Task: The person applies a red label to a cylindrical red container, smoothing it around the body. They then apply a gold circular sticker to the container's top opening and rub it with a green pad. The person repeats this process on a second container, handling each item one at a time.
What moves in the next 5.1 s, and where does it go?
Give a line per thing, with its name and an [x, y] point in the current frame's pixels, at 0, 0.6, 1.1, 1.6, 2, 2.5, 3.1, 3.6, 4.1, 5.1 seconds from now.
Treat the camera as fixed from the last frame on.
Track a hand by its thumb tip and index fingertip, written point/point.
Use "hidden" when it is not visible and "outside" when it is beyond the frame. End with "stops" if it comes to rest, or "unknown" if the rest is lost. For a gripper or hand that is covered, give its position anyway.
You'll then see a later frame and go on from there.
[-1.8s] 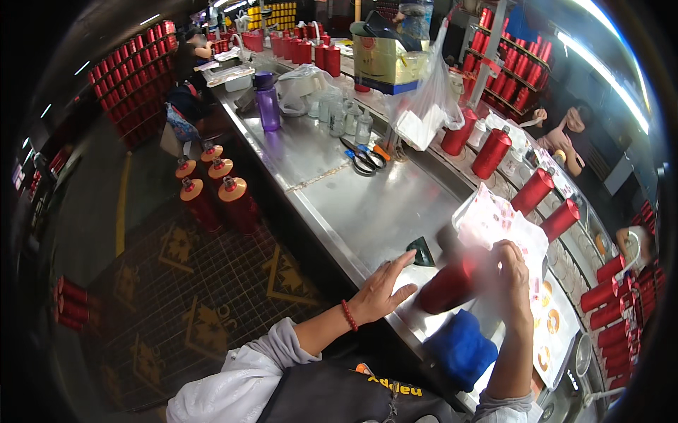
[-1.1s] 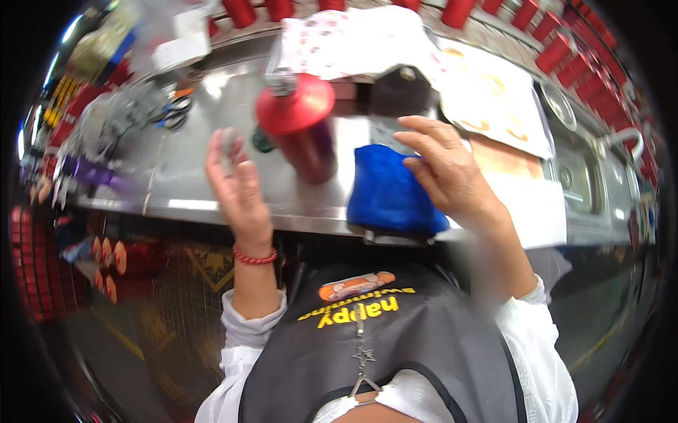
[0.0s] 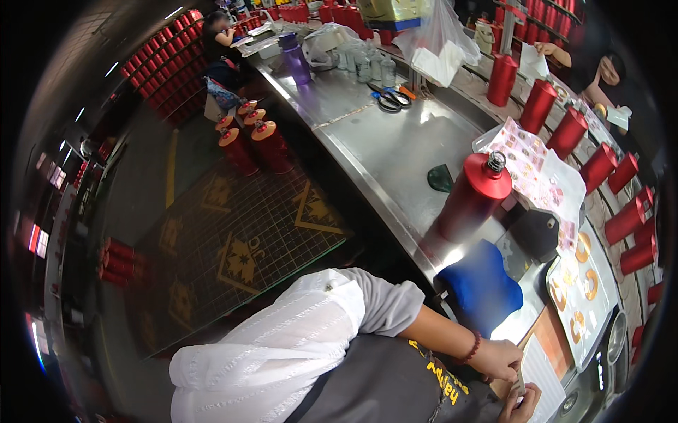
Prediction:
white cover paper: [540, 375] [543, 378] [547, 396] [550, 403] [547, 401] [552, 400] [552, 397] [549, 398] outside outside
gold striped decal sheet: hidden hidden hidden hidden hidden hidden hidden [506, 390] [528, 389] [535, 386]
left hand: [509, 377]/[507, 372] [517, 371]/[514, 370] [518, 379]/[516, 383] [517, 382]/[514, 380] [519, 380]/[512, 375] [514, 378]/[510, 374] [518, 370]/[511, 368] [529, 377]/[524, 367] [526, 357]/[527, 356] [517, 309]/[531, 286]
right hand: [519, 389]/[522, 389] [516, 384]/[517, 383] [512, 392]/[517, 392] [503, 397]/[511, 397] [493, 403]/[509, 398] [489, 402]/[504, 397] [516, 402]/[519, 398] [518, 395]/[519, 395] unknown

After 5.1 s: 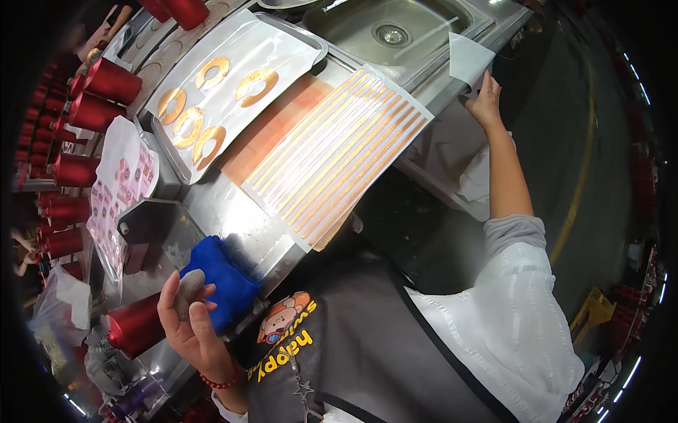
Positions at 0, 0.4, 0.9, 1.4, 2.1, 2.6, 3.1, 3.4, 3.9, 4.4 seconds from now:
red cylindrical bottle: [136, 323] [136, 323] [136, 323] [136, 323] [137, 324] [149, 325] [144, 327] [146, 322] stops
white cover paper: [468, 58] [497, 93] hidden hidden hidden hidden hidden hidden hidden hidden
gold ring sticker: [212, 73] [212, 73] [212, 73] [258, 58] [315, 29] [81, 303] [120, 336] [131, 336] stops
green scraper with black grip: hidden hidden [439, 30] hidden hidden [107, 281] [143, 326] [149, 327] [148, 322] [147, 317]
left hand: [193, 301]/[173, 272] [200, 299]/[180, 272] [177, 383]/[150, 355] [152, 406]/[139, 396] [125, 339]/[108, 316] [131, 345]/[119, 302] [133, 347]/[119, 325] [141, 349]/[119, 315] [134, 352]/[118, 313] [132, 351]/[118, 312]
right hand: [465, 94]/[486, 68] [500, 109]/[500, 108] [438, 14]/[418, 3] [306, 35]/[285, 43] [310, 15]/[324, 13] [69, 267]/[75, 266] [115, 317]/[124, 314] [126, 322]/[132, 315] [128, 313]/[132, 305] [120, 307]/[124, 301]

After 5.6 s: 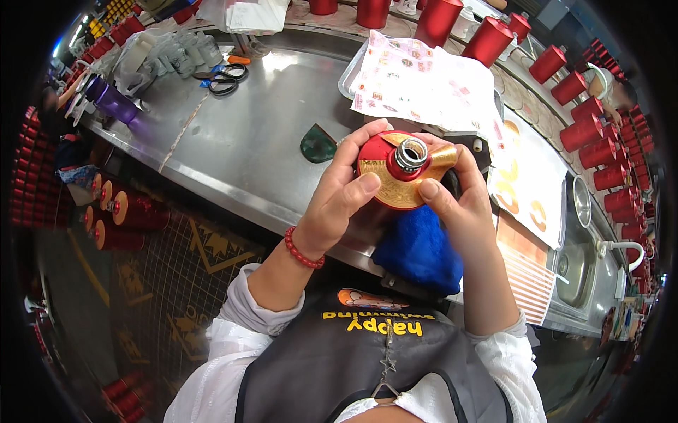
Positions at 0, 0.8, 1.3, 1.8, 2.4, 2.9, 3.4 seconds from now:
red cylindrical bottle: [394, 178] [396, 175] [397, 174] [390, 164] [395, 165] stops
gold ring sticker: [403, 178] [402, 175] [402, 174] [401, 162] [399, 165] [406, 162] [403, 159]
left hand: [380, 178]/[383, 123] [382, 173]/[390, 129] [361, 159]/[359, 126] [401, 214]/[418, 209] [395, 208]/[388, 201] [409, 215]/[398, 194] [408, 221]/[398, 204]
right hand: [420, 183]/[423, 143] [419, 183]/[422, 138] [419, 183]/[424, 141] [412, 184]/[421, 155] [425, 160]/[423, 141] [427, 163]/[426, 148] [424, 170]/[427, 144]

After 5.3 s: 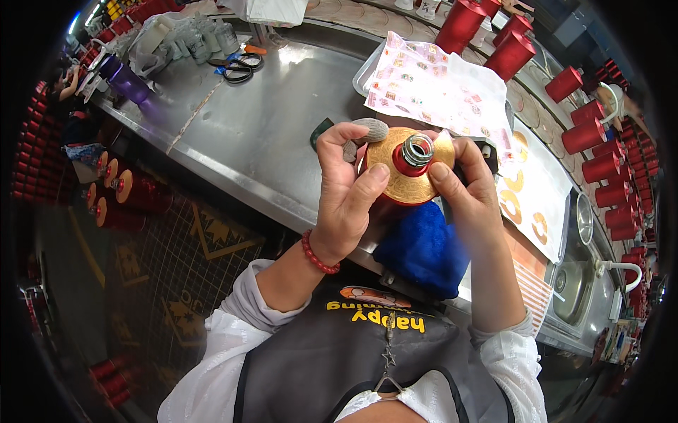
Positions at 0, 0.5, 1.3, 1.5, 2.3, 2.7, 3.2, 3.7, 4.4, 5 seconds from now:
red cylindrical bottle: [400, 174] [403, 171] [399, 166] [385, 168] stops
gold ring sticker: [408, 169] [408, 164] [402, 160] [388, 156] stops
green scraper with black grip: hidden hidden [452, 184] [428, 189] [440, 166] [438, 169] [438, 170] [439, 169] [421, 172] [401, 175]
left hand: [384, 170]/[365, 125] [405, 207]/[398, 191] [403, 212]/[404, 205] [387, 210]/[375, 163] [386, 166]/[374, 118] [389, 166]/[379, 118] [390, 162]/[378, 116] [373, 170]/[365, 117] [381, 202]/[377, 166] [404, 204]/[350, 112]
right hand: [434, 166]/[429, 155] [431, 165]/[427, 152] [433, 135]/[424, 134] [429, 147]/[405, 135] [418, 161]/[415, 137] [411, 166]/[416, 136] [415, 164]/[415, 137] [415, 164]/[418, 134] [424, 156]/[405, 133] [422, 204]/[417, 190]

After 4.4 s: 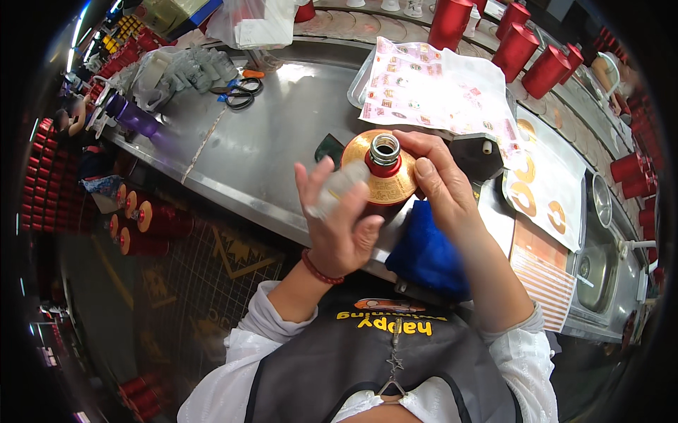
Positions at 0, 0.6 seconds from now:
green scraper with black grip: [412, 180] [391, 186]
left hand: [378, 214]/[367, 180] [401, 213]/[339, 129]
right hand: [416, 163]/[396, 142] [417, 212]/[407, 199]

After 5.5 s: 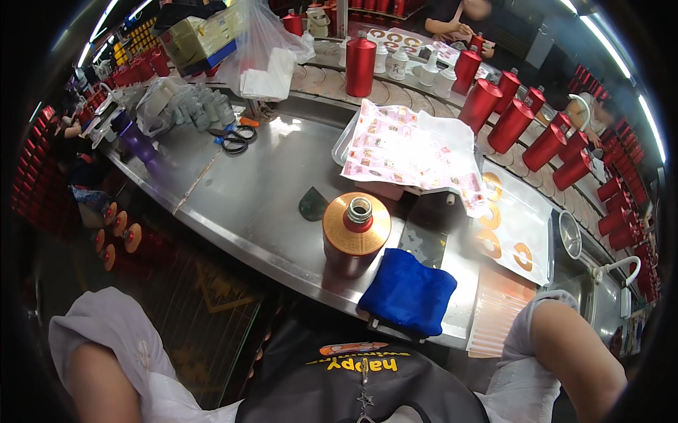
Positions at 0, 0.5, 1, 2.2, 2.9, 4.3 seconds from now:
gold ring sticker: [356, 225] [356, 225] [356, 225] [369, 225] [364, 243] [360, 243]
green scraper with black grip: hidden [450, 200] [377, 189] [367, 164] [347, 196] [393, 220]

